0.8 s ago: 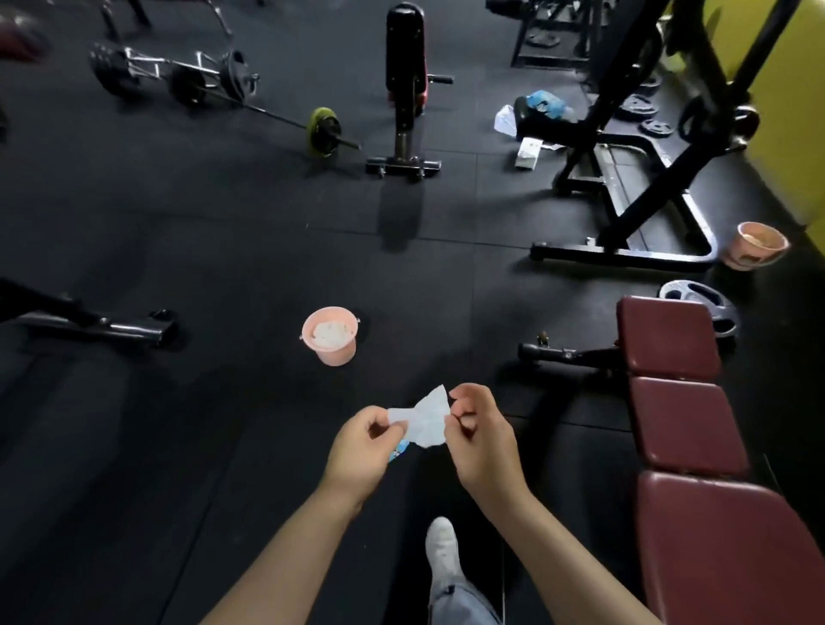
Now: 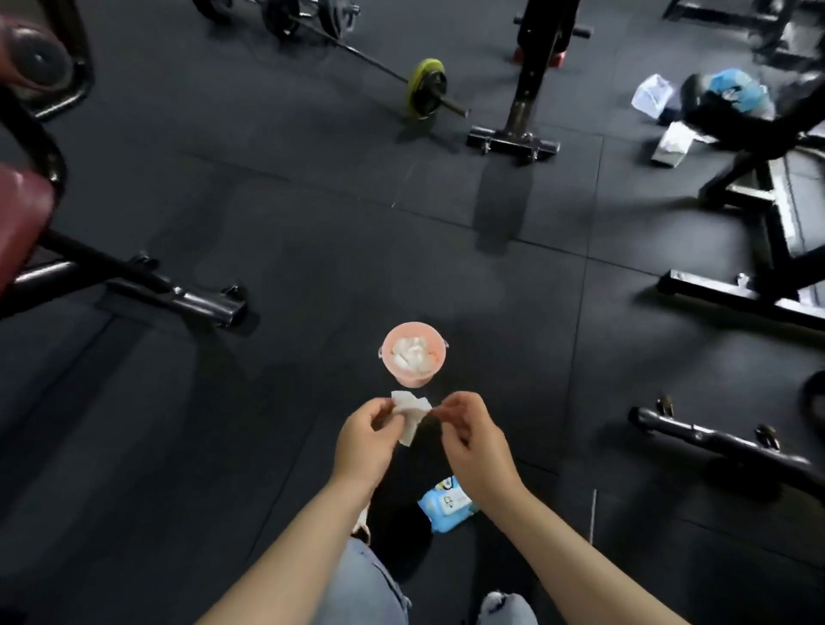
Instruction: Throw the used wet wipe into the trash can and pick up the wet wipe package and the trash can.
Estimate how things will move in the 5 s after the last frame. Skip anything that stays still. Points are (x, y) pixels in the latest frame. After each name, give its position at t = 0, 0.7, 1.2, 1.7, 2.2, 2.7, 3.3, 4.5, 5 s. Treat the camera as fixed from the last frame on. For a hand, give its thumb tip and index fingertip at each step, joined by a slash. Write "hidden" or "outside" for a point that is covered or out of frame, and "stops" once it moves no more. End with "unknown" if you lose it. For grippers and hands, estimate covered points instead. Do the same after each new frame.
used white wet wipe: (410, 412) (405, 317) hidden hidden hidden hidden hidden hidden hidden
small pink trash bucket: (412, 353) (412, 353) (412, 353) (412, 353) (412, 353) (420, 375) (425, 408) (500, 444) (575, 617)
blue wet wipe package: (447, 504) (447, 504) (447, 504) (447, 504) (447, 504) (447, 504) (457, 505) (533, 590) outside
left hand: (403, 413)/(408, 411) (403, 312)/(400, 303) (407, 358)/(408, 343) (414, 400)/(416, 385) (414, 391)/(417, 376) (420, 411)/(425, 406) (431, 449)/(438, 441) (464, 469)/(466, 473) (488, 589)/(499, 620)
right hand: (447, 429)/(441, 410) (447, 372)/(451, 358) (466, 431)/(470, 419) (461, 461)/(463, 454) (453, 490)/(459, 484) (438, 495)/(462, 490) (445, 517)/(457, 488) outside/(548, 602) outside

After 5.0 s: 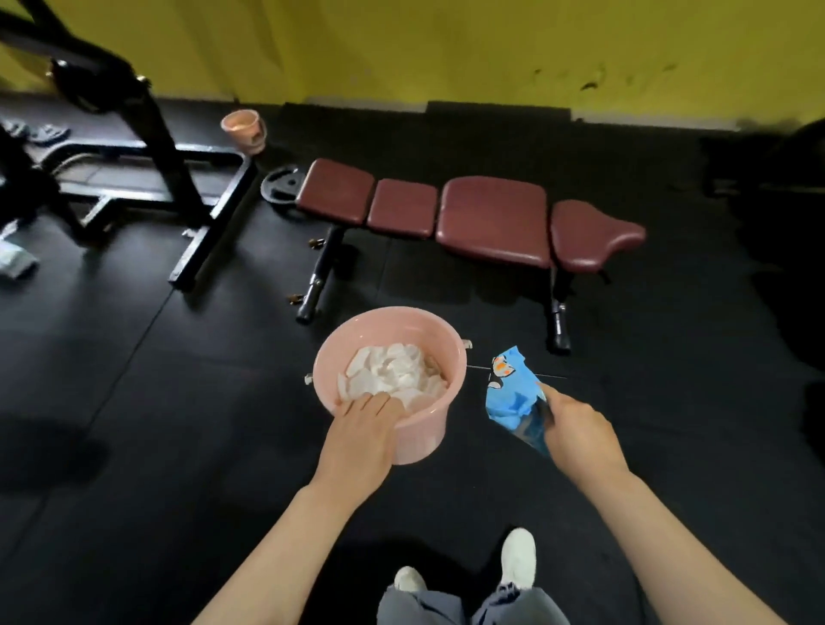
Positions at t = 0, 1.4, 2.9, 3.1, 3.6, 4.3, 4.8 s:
small pink trash bucket: (391, 376) outside (802, 1) outside outside (669, 4) (623, 67)
blue wet wipe package: (518, 398) outside outside outside outside (720, 1) (665, 75)
left hand: (385, 438)/(397, 429) (813, 207)/(824, 209) (805, 11)/(808, 8) outside/(786, 3) outside (680, 3)/(679, 2) (630, 71)/(632, 68)
right hand: (550, 404)/(530, 386) outside outside outside outside (725, 2)/(718, 9) (668, 77)/(669, 79)

